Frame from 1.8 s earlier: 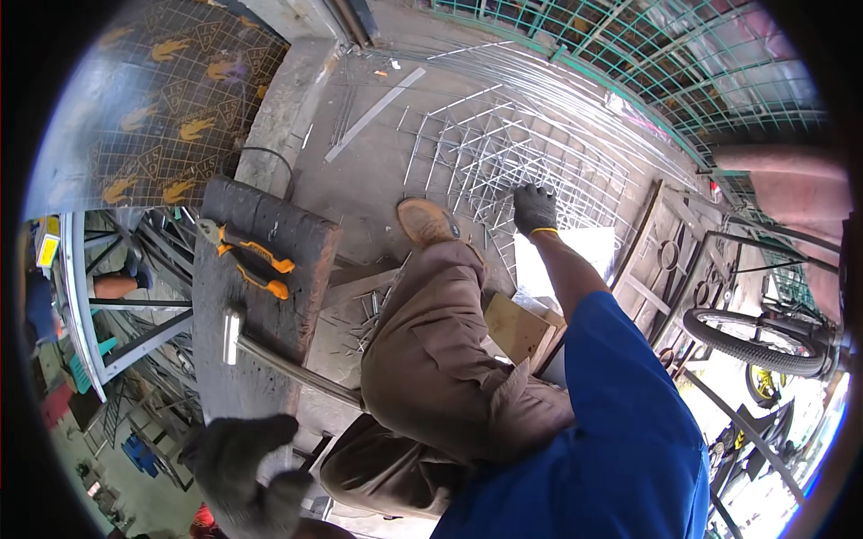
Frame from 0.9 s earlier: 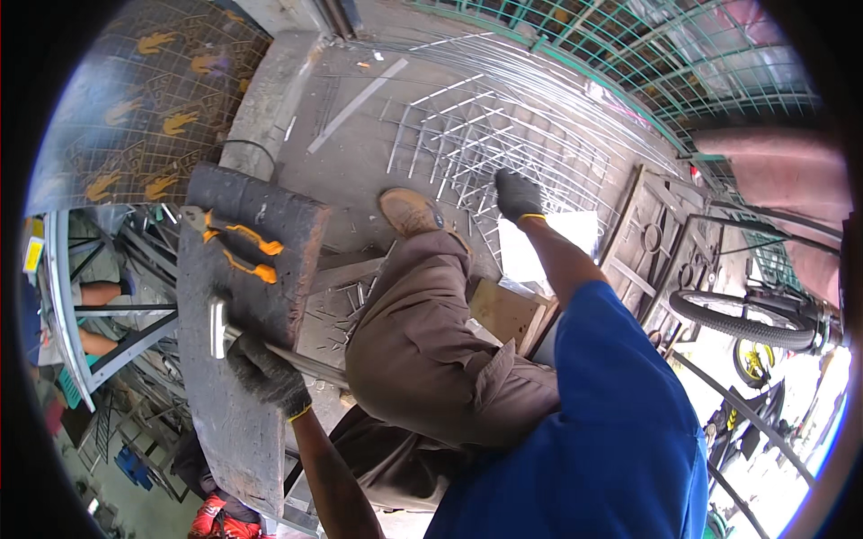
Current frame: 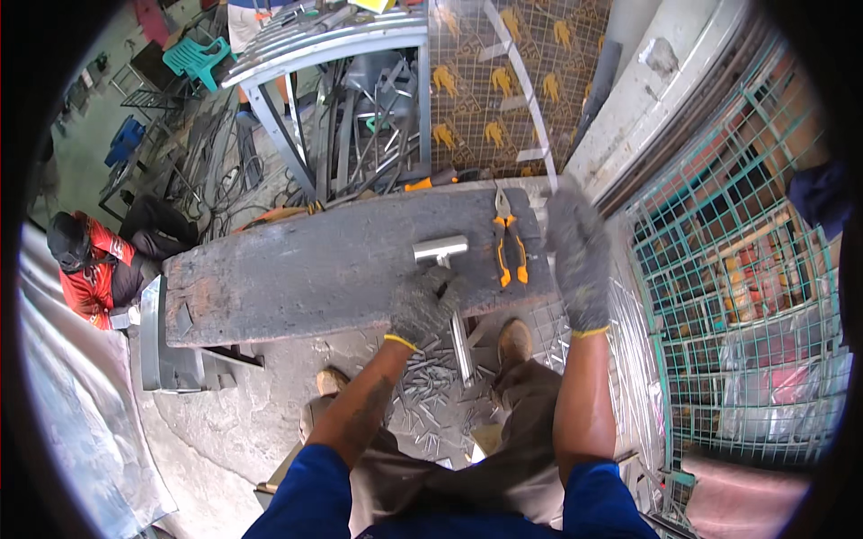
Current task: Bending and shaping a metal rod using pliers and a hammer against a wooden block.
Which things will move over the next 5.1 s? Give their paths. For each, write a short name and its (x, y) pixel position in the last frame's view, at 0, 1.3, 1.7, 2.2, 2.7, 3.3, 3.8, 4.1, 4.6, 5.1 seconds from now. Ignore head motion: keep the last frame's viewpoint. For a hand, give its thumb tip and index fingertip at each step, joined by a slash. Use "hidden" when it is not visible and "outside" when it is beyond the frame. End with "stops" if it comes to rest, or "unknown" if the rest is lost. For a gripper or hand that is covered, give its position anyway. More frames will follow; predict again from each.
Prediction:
orange-handled pliers: (508, 237) (467, 214) (405, 254) (366, 255) (362, 258) (363, 269) (418, 289) (428, 294) (426, 290) (440, 307)
thin metal rod with wire stubs: (545, 141) (516, 167) (447, 197) (464, 191) (457, 206) (462, 215) (463, 228) (459, 234) (469, 235) (473, 245)
left hand: (457, 282)/(449, 279) (473, 204)/(482, 207) (416, 276)/(419, 250) (369, 286)/(381, 263) (361, 292)/(373, 264) (366, 300)/(385, 267) (423, 315)/(432, 294) (431, 320)/(441, 305) (436, 308)/(448, 300) (434, 341)/(452, 328)
right hand: (556, 211)/(552, 205) (521, 229)/(519, 211) (504, 250)/(499, 230) (521, 229)/(520, 227) (518, 235)/(522, 233) (512, 244)/(519, 232) (476, 243)/(482, 224) (477, 248)/(480, 236) (486, 256)/(487, 248) (493, 257)/(498, 256)

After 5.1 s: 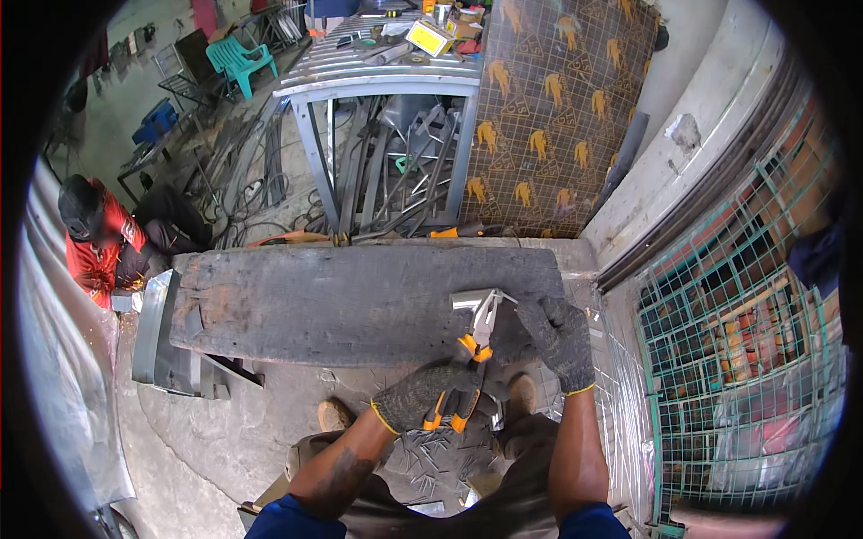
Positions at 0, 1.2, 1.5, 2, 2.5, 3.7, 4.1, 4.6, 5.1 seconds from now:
orange-handled pliers: (472, 354) (464, 349) (464, 348) (466, 347) (453, 328) (473, 355) stops
left hand: (463, 386)/(479, 375) (448, 381)/(461, 362) (459, 375)/(468, 361) (473, 373)/(478, 356) (454, 351)/(450, 323) (472, 380)/(470, 362) (468, 381)/(474, 366) (472, 380)/(477, 366) (475, 384)/(477, 369)
right hand: (528, 312)/(532, 312) (520, 309)/(524, 301) (519, 311)/(522, 303) (525, 311)/(524, 295) (524, 309)/(526, 299) (533, 302)/(530, 286) (520, 300)/(521, 289) (518, 300)/(519, 291) (516, 303)/(518, 298)

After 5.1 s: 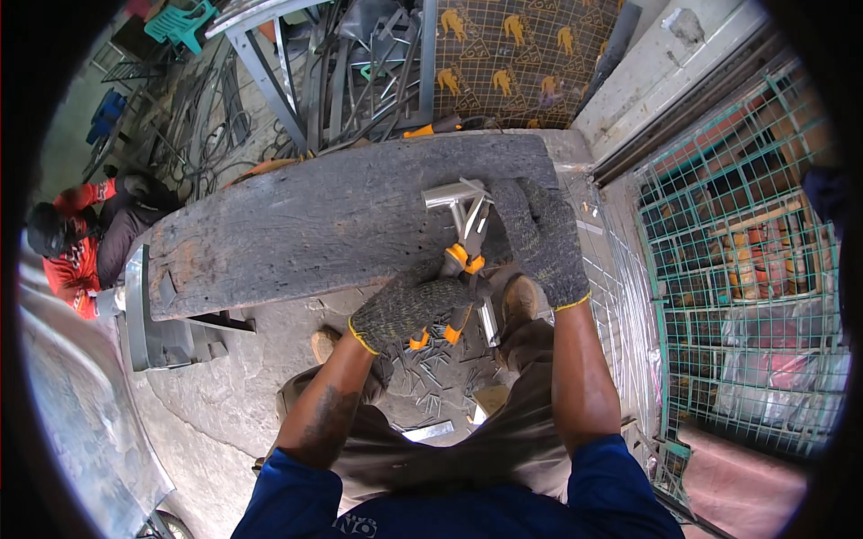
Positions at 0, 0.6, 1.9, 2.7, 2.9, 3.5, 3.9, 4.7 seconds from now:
orange-handled pliers: (462, 264) (461, 260) (436, 241) (425, 242) (424, 245) (431, 247) (417, 225) (393, 201)
thin metal rod with wire stubs: (479, 189) (479, 185) (457, 155) (441, 162) (443, 161) (459, 166) (464, 161) (463, 155)
left hand: (462, 297)/(464, 278) (468, 289)/(471, 274) (434, 273)/(451, 250) (423, 269)/(434, 256) (430, 278)/(441, 261) (446, 279)/(452, 258) (431, 243)/(425, 221) (390, 219)/(379, 190)
right hand: (500, 195)/(503, 190) (498, 192)/(502, 185) (516, 189)/(519, 179) (502, 187)/(510, 173) (501, 188)/(509, 175) (514, 198)/(509, 182) (514, 198)/(511, 186) (523, 187)/(535, 173)

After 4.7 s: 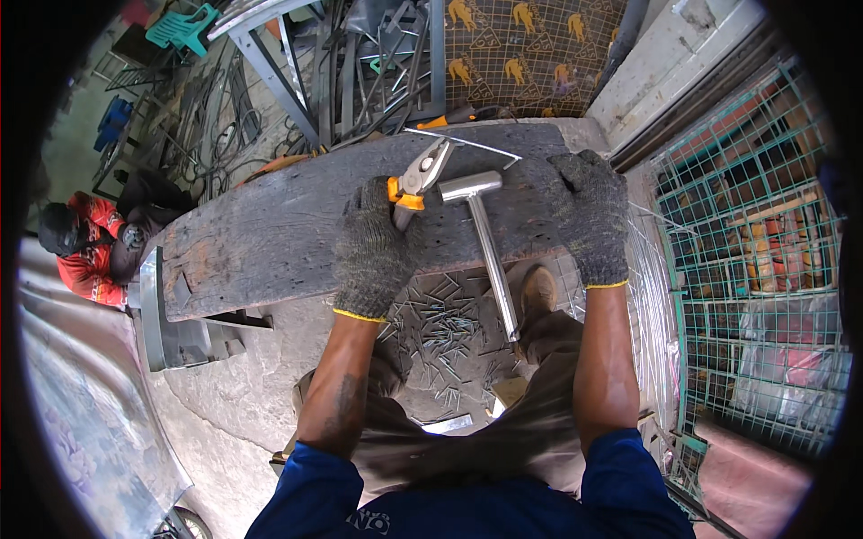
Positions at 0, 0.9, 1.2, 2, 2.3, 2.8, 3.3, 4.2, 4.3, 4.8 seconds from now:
orange-handled pliers: (409, 194) (463, 248) (476, 259) (470, 251) (465, 247) (456, 246) (458, 235) (476, 256) (483, 257) (472, 256)
thin metal rod with wire stubs: (479, 146) (481, 114) (475, 122) (436, 152) (437, 147) (443, 146) (472, 158) (480, 117) (465, 120) (427, 146)
left hand: (406, 212)/(393, 183) (462, 273)/(478, 266) (471, 287)/(484, 277) (468, 299)/(480, 283) (465, 272)/(482, 259) (474, 280)/(479, 259) (472, 266)/(470, 243) (464, 290)/(476, 271) (469, 288)/(485, 273) (462, 271)/(480, 265)
right hand: (541, 177)/(553, 163) (533, 166)/(535, 154) (532, 173)/(535, 159) (506, 182)/(515, 166) (508, 181)/(516, 161) (524, 191)/(518, 171) (535, 195)/(529, 177) (545, 179)/(542, 166) (539, 183)/(535, 171) (510, 190)/(509, 176)

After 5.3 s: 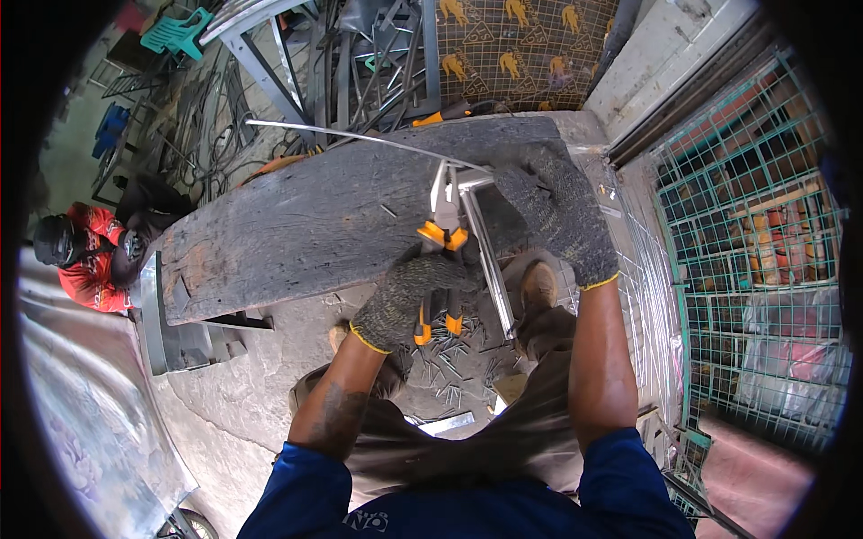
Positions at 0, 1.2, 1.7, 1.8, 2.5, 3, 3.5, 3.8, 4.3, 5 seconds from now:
orange-handled pliers: (441, 244) (422, 224) (465, 252) (465, 251) (436, 243) (439, 228) (415, 205) (462, 239) (466, 245) (445, 243)
thin metal rod with wire stubs: (391, 144) (426, 81) (391, 118) (388, 128) (370, 135) (366, 102) (399, 107) (396, 73) (369, 111) (351, 129)
left hand: (453, 277)/(461, 254) (433, 254)/(432, 226) (451, 274)/(469, 267) (448, 273)/(466, 267) (448, 277)/(459, 258) (462, 258)/(459, 241) (419, 226)/(409, 199) (468, 261)/(475, 248) (469, 267)/(480, 255) (455, 268)/(469, 250)
right hand: (503, 183)/(503, 161) (534, 172)/(533, 157) (502, 181)/(506, 165) (498, 184)/(503, 166) (514, 189)/(508, 164) (527, 193)/(514, 171) (522, 175)/(523, 162) (526, 174)/(524, 154) (499, 177)/(505, 163) (518, 190)/(510, 168)

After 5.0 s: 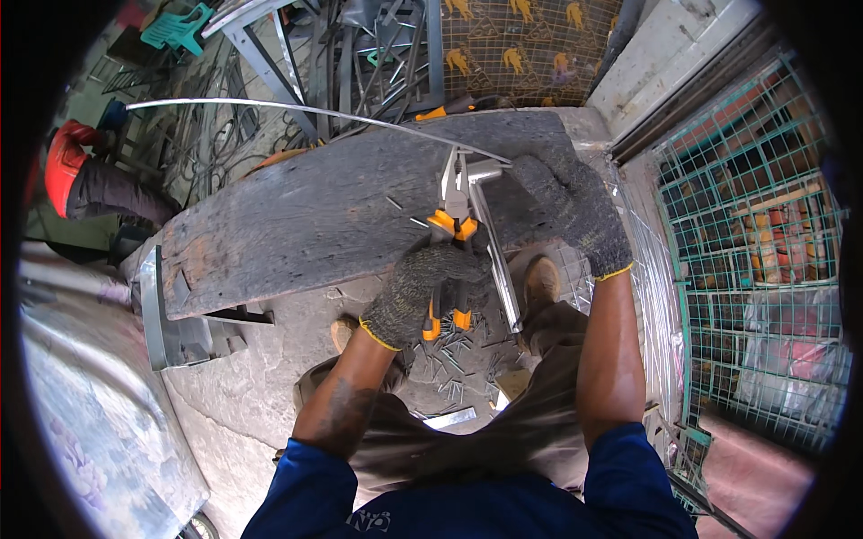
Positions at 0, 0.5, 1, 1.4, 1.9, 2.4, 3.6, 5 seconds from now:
orange-handled pliers: (452, 234) (449, 222) (426, 205) (398, 190) (477, 239) (473, 241) (475, 247) (460, 238)
thin metal rod with wire stubs: (357, 119) (355, 100) (346, 90) (402, 105) (422, 90) (343, 108) (348, 127) (346, 119)
left hand: (462, 260)/(475, 242) (471, 249)/(471, 230) (435, 224)/(431, 197) (407, 215)/(397, 189) (468, 254)/(485, 250) (469, 268)/(481, 254) (474, 272)/(481, 259) (473, 265)/(483, 250)
right hand: (526, 182)/(517, 160) (532, 188)/(522, 167) (525, 175)/(516, 153) (549, 164)/(545, 149) (531, 167)/(530, 152) (509, 175)/(512, 160) (506, 180)/(507, 162) (522, 182)/(521, 159)

